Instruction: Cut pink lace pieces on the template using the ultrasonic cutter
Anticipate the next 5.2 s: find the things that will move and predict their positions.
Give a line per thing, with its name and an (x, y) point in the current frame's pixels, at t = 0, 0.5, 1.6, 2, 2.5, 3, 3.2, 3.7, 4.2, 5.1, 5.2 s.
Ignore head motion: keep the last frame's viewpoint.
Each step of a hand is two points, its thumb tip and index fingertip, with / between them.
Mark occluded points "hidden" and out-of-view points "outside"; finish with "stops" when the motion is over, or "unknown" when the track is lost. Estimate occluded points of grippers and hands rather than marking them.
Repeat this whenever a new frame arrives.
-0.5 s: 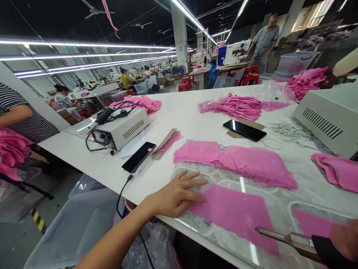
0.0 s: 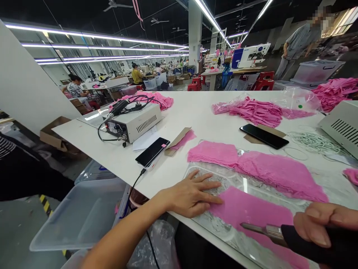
black handheld ultrasonic cutter: hidden (303, 234) (272, 213) (271, 213) (274, 213) (282, 204) (285, 204) (316, 192) (292, 190) outside outside
left hand: (210, 208)/(222, 204) (208, 206)/(224, 201) (194, 200)/(211, 204) (193, 199)/(211, 203) (192, 200)/(210, 203) (191, 203)/(208, 205) (191, 202)/(208, 206) (196, 205)/(213, 200) (204, 217)/(213, 201) (224, 197)/(232, 197) (223, 196)/(231, 197)

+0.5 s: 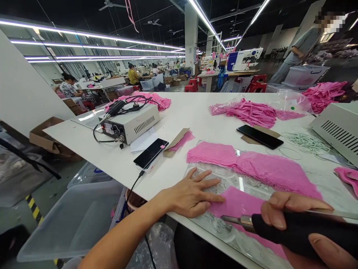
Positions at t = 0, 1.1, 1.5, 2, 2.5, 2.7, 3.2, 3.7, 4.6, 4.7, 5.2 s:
black handheld ultrasonic cutter: (305, 232) (275, 213) (275, 213) (277, 213) (284, 204) (287, 203) (316, 191) (293, 189) outside outside outside
left hand: (208, 207)/(224, 202) (194, 201)/(211, 205) (193, 200)/(211, 204) (192, 201)/(210, 204) (191, 205)/(208, 207) (191, 204)/(208, 207) (197, 207)/(214, 201) (205, 219)/(214, 202) (224, 198)/(232, 197) (223, 197)/(231, 197) (229, 199)/(232, 196)
right hand: (311, 226)/(292, 209) (265, 203)/(257, 198) (262, 203)/(256, 198) (259, 201)/(257, 202) (264, 192)/(259, 189) (261, 191)/(256, 189) (283, 176)/(287, 177) (273, 178)/(271, 178) outside/(353, 162) outside (356, 163)/(351, 159)

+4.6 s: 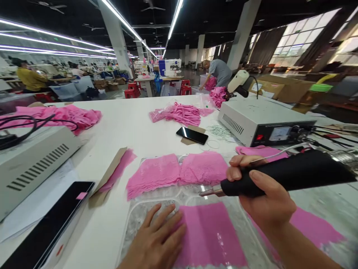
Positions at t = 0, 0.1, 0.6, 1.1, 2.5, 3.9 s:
black handheld ultrasonic cutter: (285, 174) (294, 173) (290, 172) (273, 182) (227, 199) (216, 217)
left hand: (178, 238)/(186, 228) (177, 236)/(185, 228) (183, 237)/(185, 226) (181, 241)/(185, 230) (172, 266)/(175, 247) outside/(169, 265)
right hand: (252, 171)/(248, 168) (255, 169)/(250, 166) (250, 171)/(246, 167) (241, 179)/(237, 177) (211, 190)/(213, 190) (200, 211)/(204, 211)

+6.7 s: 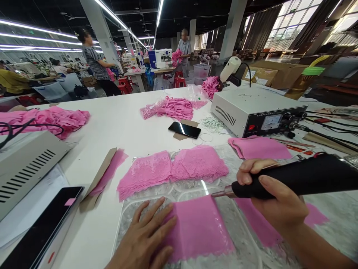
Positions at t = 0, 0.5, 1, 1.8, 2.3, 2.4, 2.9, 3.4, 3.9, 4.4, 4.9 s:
black handheld ultrasonic cutter: (291, 179) (303, 183) (307, 192) (321, 192) (320, 194) (321, 194) (337, 193) (343, 197) (332, 200) (355, 186) (345, 165)
left hand: (169, 244)/(178, 219) (185, 266)/(190, 238) outside/(248, 267) outside outside outside outside outside outside/(256, 268) outside/(258, 265) (290, 259)/(262, 227)
right hand: (261, 175)/(259, 174) (275, 178)/(271, 176) (283, 184)/(276, 184) (297, 190)/(286, 187) (300, 198)/(287, 196) (299, 198)/(287, 197) (310, 194)/(296, 193) (309, 197)/(299, 196) (303, 200)/(293, 199) (322, 184)/(310, 184) (307, 164)/(299, 163)

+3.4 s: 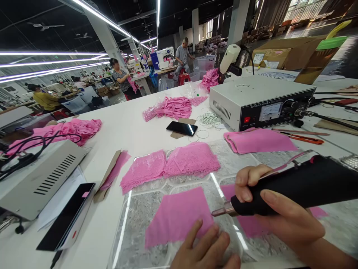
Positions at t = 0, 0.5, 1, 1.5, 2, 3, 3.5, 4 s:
black handheld ultrasonic cutter: (291, 188) (283, 190) (306, 176) (310, 156) (298, 156) (306, 157) (312, 163) (311, 167)
left hand: (232, 259)/(236, 256) (231, 258)/(235, 255) (233, 256)/(237, 252) (264, 248)/(246, 219) (267, 256)/(247, 218) (273, 264)/(253, 237) outside/(254, 240) outside/(254, 239)
right hand: (262, 188)/(257, 187) (257, 191)/(253, 191) (276, 176)/(270, 176) (274, 157)/(269, 156) (265, 157)/(261, 156) (276, 163)/(270, 163) (294, 169)/(283, 169) (286, 172)/(279, 176)

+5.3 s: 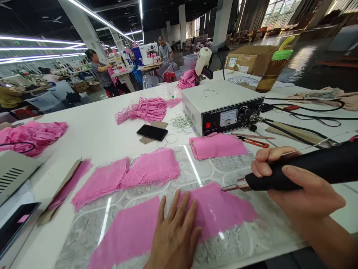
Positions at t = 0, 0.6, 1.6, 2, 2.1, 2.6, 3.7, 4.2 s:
black handheld ultrasonic cutter: (302, 170) (279, 167) (278, 166) (273, 169) (270, 169) (256, 173) (245, 171) (331, 173)
left hand: (199, 221)/(196, 201) (199, 223)/(195, 202) (199, 224)/(196, 203) (201, 227)/(195, 204) (201, 226)/(196, 204) (200, 226)/(196, 204) (201, 225)/(196, 203) (191, 221)/(196, 205)
right hand: (279, 166)/(274, 161) (253, 163)/(251, 160) (255, 163)/(253, 160) (253, 165)/(253, 164) (252, 166)/(254, 164) (236, 167)/(236, 166) (216, 173)/(216, 172) (300, 168)/(291, 164)

